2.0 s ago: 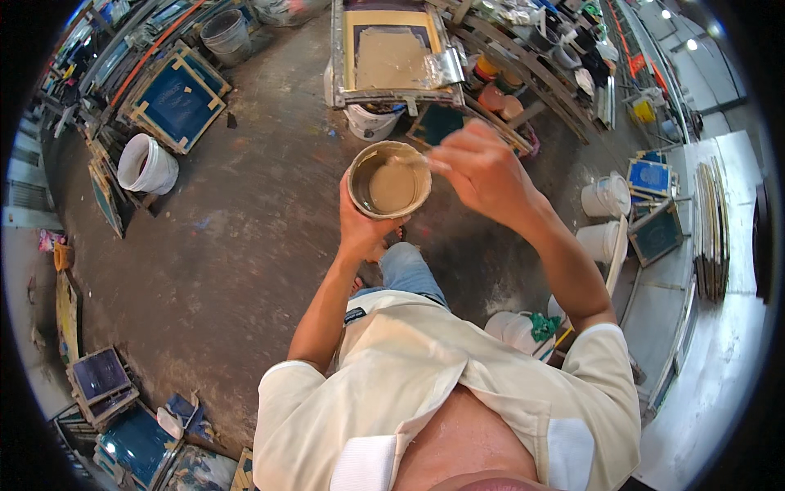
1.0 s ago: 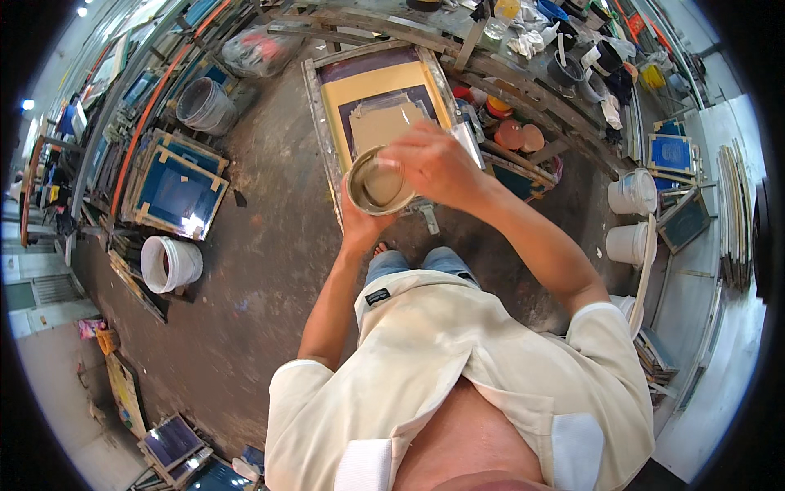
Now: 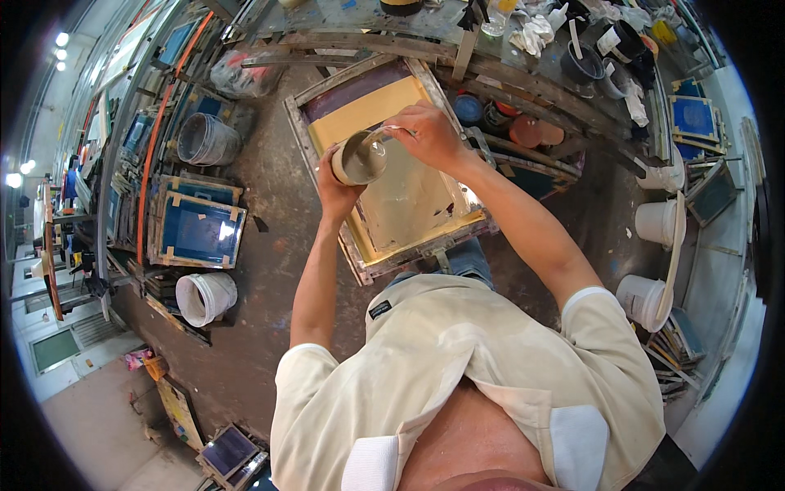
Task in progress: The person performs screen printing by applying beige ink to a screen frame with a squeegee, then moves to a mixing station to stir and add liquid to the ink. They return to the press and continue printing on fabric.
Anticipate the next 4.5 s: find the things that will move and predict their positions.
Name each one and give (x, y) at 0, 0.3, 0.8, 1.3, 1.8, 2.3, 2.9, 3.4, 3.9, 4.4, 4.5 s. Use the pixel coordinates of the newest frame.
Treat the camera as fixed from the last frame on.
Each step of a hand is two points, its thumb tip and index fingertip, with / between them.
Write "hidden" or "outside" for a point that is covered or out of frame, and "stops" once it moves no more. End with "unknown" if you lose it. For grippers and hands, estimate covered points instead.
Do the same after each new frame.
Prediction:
round tub of beige ink: (359, 158) (362, 155) (362, 147) (355, 160) (339, 162) (386, 161) (524, 55) (530, 40) stops
flat white stirring stick: (379, 134) (386, 131) (394, 128) (405, 130) (368, 162) (403, 155) (548, 71) (556, 52) stops
metal-handled squeegee: (466, 199) (466, 199) (466, 199) (466, 199) (466, 199) (466, 199) (466, 199) (466, 199) (466, 199) (468, 163) (469, 159)
left hand: (370, 175)/(338, 145) (368, 174)/(340, 142) (365, 168)/(336, 133) (372, 180)/(337, 153) (364, 176)/(318, 156) (412, 178)/(369, 156) (527, 83)/(495, 52) (466, 108)/(487, 114) (387, 212)/(395, 207) (380, 196)/(370, 183) (392, 142)/(383, 128)
right hand: (390, 133)/(387, 128) (401, 132)/(398, 127) (407, 126)/(406, 119) (411, 124)/(411, 119) (379, 150)/(385, 149) (424, 161)/(416, 154) (579, 142)/(582, 115) (523, 183)/(518, 184) (471, 207)/(480, 204) (473, 183)/(488, 189) (473, 184)/(485, 190)

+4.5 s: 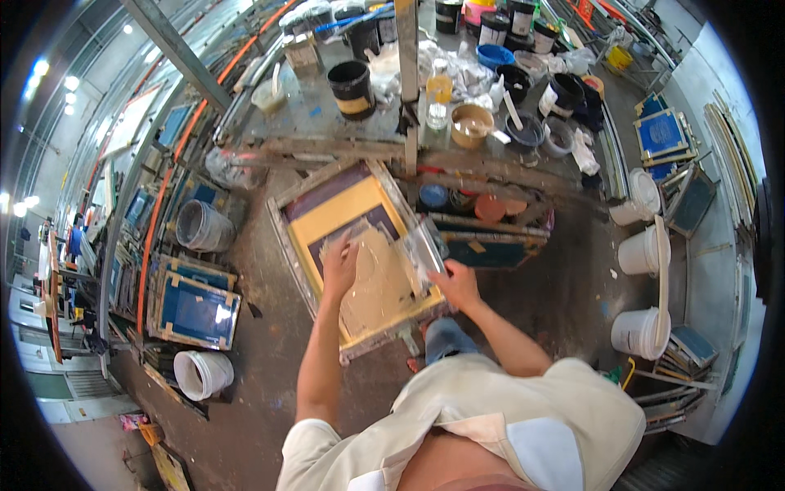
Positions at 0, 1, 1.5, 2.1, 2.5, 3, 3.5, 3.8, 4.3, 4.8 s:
screen printing frame with yellow tape border: (361, 254) (361, 254) (361, 254) (363, 259) (314, 319) (189, 421) (158, 461) (129, 431) (102, 389) (84, 360)
metal-handled squeegee: (423, 250) (423, 267) (391, 295) (328, 320) (273, 379) (216, 465) (185, 490) (148, 461) (113, 418) (91, 386)
left hand: (355, 243)/(348, 230) (375, 120)/(370, 121) (386, 301)/(376, 274) (319, 322)/(331, 326) (272, 380)/(284, 380) (212, 472)/(218, 466) outside (145, 464)/(149, 462) (110, 420)/(113, 417) (88, 387)/(92, 385)
right hand: (429, 272)/(443, 275) (435, 285)/(445, 284) (406, 300)/(407, 289) (435, 220)/(436, 224) (395, 257)/(398, 261) (192, 376)/(195, 374) (143, 427)/(144, 424) (121, 401)/(124, 399) (95, 369)/(97, 366) (77, 344)/(78, 340)

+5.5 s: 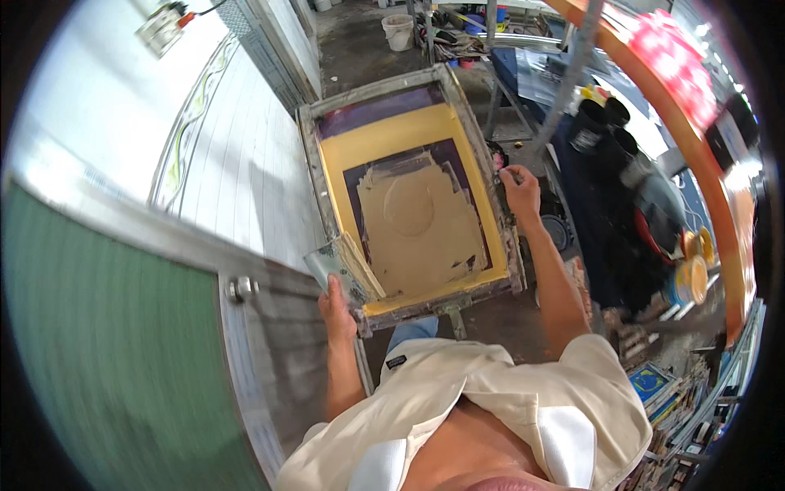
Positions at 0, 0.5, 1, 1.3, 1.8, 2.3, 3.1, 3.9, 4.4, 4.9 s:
screen printing frame with yellow tape border: (410, 200) (406, 173) (418, 181) (420, 174) (409, 178) (406, 180) (409, 174) (530, 163) (556, 123) (558, 139)
metal-handled squeegee: (343, 271) (329, 241) (344, 253) (352, 244) (334, 246) (313, 230) (310, 187) (505, 125) (544, 85) (541, 108)
left hand: (327, 278)/(337, 270) (316, 249)/(321, 247) (330, 261)/(332, 257) (340, 249)/(349, 248) (332, 253)/(330, 243) (309, 241)/(308, 227) (292, 197)/(297, 184) (503, 114)/(505, 129) (544, 78)/(546, 91) (537, 102)/(542, 102)
right hand: (501, 171)/(504, 171) (484, 154)/(487, 154) (481, 150)/(481, 149) (490, 146)/(492, 145) (478, 158)/(477, 157) (488, 185)/(486, 180) (499, 197)/(498, 194) (576, 279)/(575, 283) (561, 197)/(562, 201) (556, 191)/(555, 197)

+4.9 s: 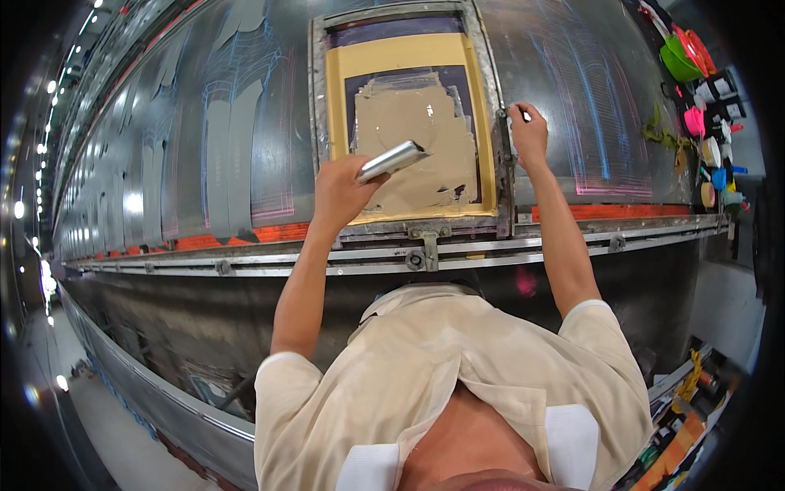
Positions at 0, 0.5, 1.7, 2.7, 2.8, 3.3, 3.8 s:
metal-handled squeegee: (390, 162) (407, 108) (410, 80) (414, 128) (410, 94) (410, 97) (422, 200)
left hand: (380, 173)/(374, 165) (390, 117)/(392, 105) (397, 90)/(394, 81) (403, 136)/(394, 132) (399, 107)/(389, 101) (398, 113)/(392, 104) (402, 205)/(404, 195)
right hand: (510, 106)/(510, 106) (508, 113)/(509, 113) (422, 86)/(427, 80) (433, 133)/(435, 124) (428, 104)/(431, 95) (427, 108)/(428, 100) (445, 202)/(439, 190)

